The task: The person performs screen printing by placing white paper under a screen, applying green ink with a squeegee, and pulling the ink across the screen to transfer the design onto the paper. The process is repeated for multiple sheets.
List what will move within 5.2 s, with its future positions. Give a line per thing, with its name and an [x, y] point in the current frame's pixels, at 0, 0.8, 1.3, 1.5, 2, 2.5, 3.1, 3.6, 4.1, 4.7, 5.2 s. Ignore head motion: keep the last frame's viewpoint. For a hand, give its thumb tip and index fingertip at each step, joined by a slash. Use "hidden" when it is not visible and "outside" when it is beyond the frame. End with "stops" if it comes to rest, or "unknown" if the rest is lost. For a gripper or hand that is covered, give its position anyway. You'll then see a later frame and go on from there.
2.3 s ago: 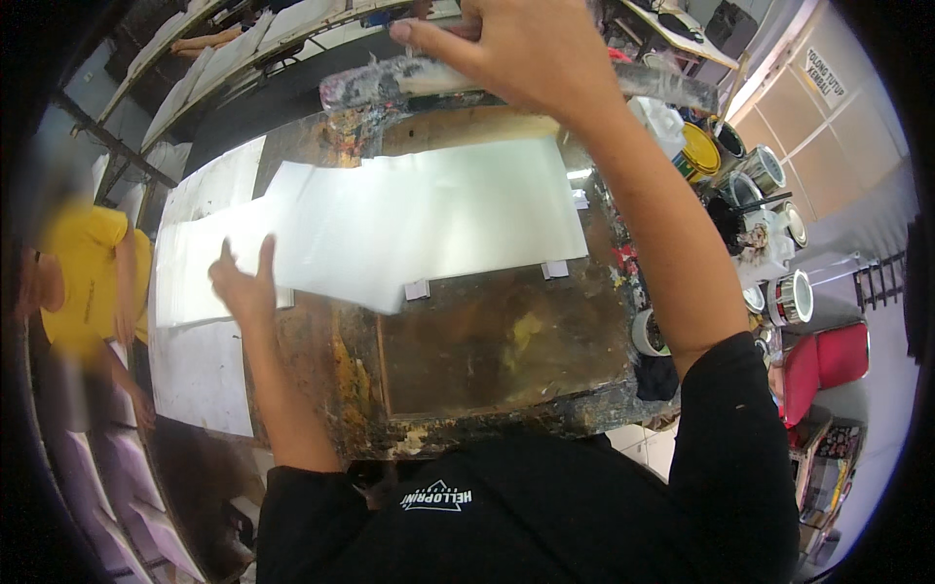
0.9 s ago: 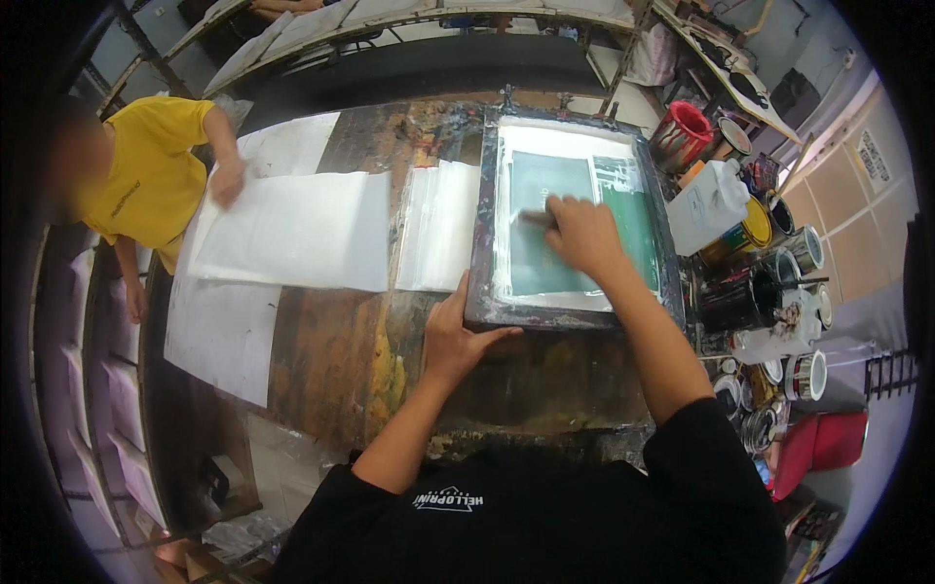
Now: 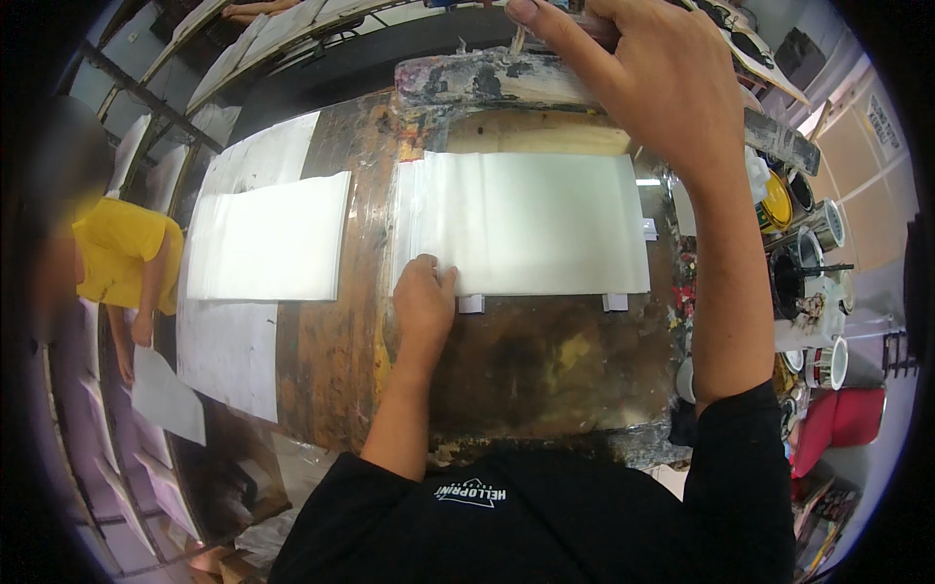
screen printing frame with green mesh: [577, 91] [610, 96] [609, 79] [611, 81] [603, 92] [607, 84] [599, 77] [581, 196] [571, 207] [556, 199] [573, 159]
wooden squeegee: [592, 23] hidden hidden hidden hidden hidden hidden [566, 233] [543, 200] [558, 187] [569, 132]
translucent white sheet: [529, 225] [376, 224] [376, 224] [376, 224] [376, 224] [376, 224] [376, 224] [376, 224] [376, 224] hidden hidden
left hand: [448, 264]/[433, 267] [574, 260]/[562, 220] [622, 267]/[599, 228] [623, 267]/[602, 230] [618, 259]/[597, 231] [615, 246]/[601, 229] [596, 281]/[593, 246] [525, 299]/[461, 227] [511, 342]/[465, 281] [524, 331]/[464, 267] [530, 269]/[438, 193]
right hand: [519, 14]/[623, 68] [518, 2]/[607, 36] outside/[603, 4] outside/[605, 7] outside/[606, 32] outside/[600, 16] outside/[608, 3] [569, 245]/[575, 212] [548, 216]/[544, 196] [560, 201]/[556, 179] [521, 137]/[596, 132]

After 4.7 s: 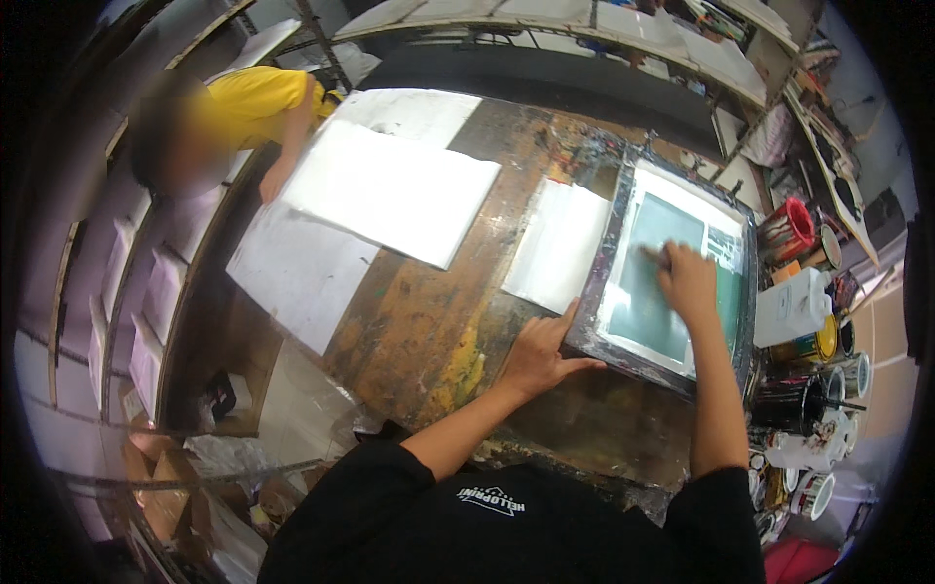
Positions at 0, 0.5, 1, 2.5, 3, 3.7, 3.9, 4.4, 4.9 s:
screen printing frame with green mesh: [672, 270] [722, 245] [746, 188] [744, 213] [677, 282] [674, 279] [669, 280] [697, 275] [753, 189]
wooden squeegee: [666, 261] [727, 225] hidden [744, 161] [631, 350] [672, 196] [660, 235] [670, 319] hidden
translucent white sheet: [560, 245] [560, 245] [632, 271] [284, 173] [284, 173] [284, 173] [284, 173] hidden hidden
left hand: [599, 369]/[575, 294] [646, 315]/[602, 223] [628, 341]/[596, 274] [667, 308]/[645, 240] [591, 369]/[566, 297] [587, 388]/[565, 303] [587, 390]/[565, 305] [628, 333]/[588, 263] [594, 367]/[567, 299]
right hand: [663, 273]/[668, 254] [699, 213]/[740, 233] [732, 99]/[761, 167] [710, 151]/[747, 169] [632, 367]/[635, 345] [676, 207]/[675, 192] [665, 248]/[667, 233] [645, 324]/[688, 315] [731, 91]/[765, 169]

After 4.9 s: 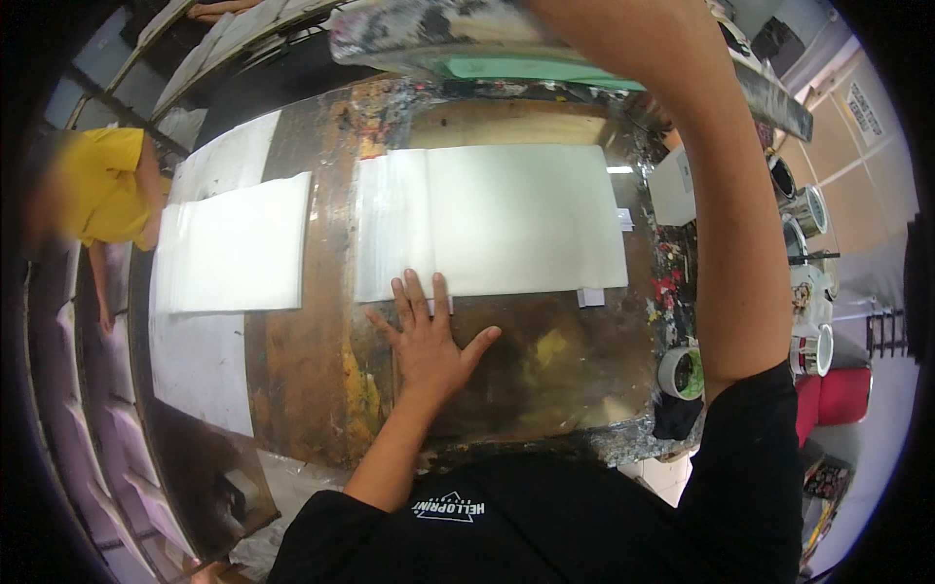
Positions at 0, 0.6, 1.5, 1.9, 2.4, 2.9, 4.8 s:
screen printing frame with green mesh: [555, 55] [578, 76] [572, 62] [572, 154] [540, 201] [538, 201] [576, 74]
wooden squeegee: hidden hidden hidden [535, 132] [517, 276] [504, 112] outside
translucent white sheet: [494, 222] [455, 194] [289, 254] [289, 254] [289, 254] [289, 254] hidden
translucent white sheet: hidden [496, 229] [496, 229] [496, 229] [496, 229] [496, 229] [311, 257]
left hand: [494, 329]/[432, 274] [366, 216]/[334, 196] [568, 281]/[566, 247] [504, 246]/[430, 180] [487, 337]/[427, 278] [491, 344]/[424, 274] [389, 263]/[368, 226]
right hand: outside/[567, 23] outside/[558, 3] outside [491, 141]/[548, 107] [525, 288]/[519, 265] [506, 120]/[508, 110] outside/[561, 7]

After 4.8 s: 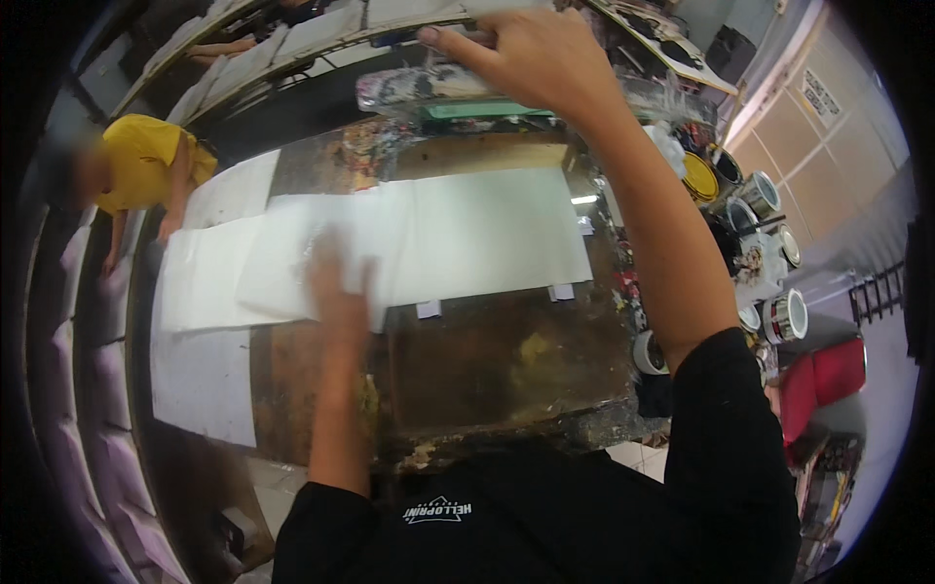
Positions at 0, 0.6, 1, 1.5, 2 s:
screen printing frame with green mesh: [519, 99] [518, 100] [522, 175] [509, 213] [511, 208]
wooden squeegee: [489, 36] [487, 122] [485, 174] [495, 269] [474, 141]
translucent white sheet: [321, 255] [158, 225] stops
left hand: [383, 274]/[363, 242] [541, 283]/[538, 253] [463, 246]/[380, 194] [473, 339]/[417, 286] [474, 341]/[416, 284]
right hand: [436, 43]/[507, 50] [426, 14]/[510, 36] [464, 182]/[498, 152] [502, 279]/[494, 259] [477, 151]/[476, 139]

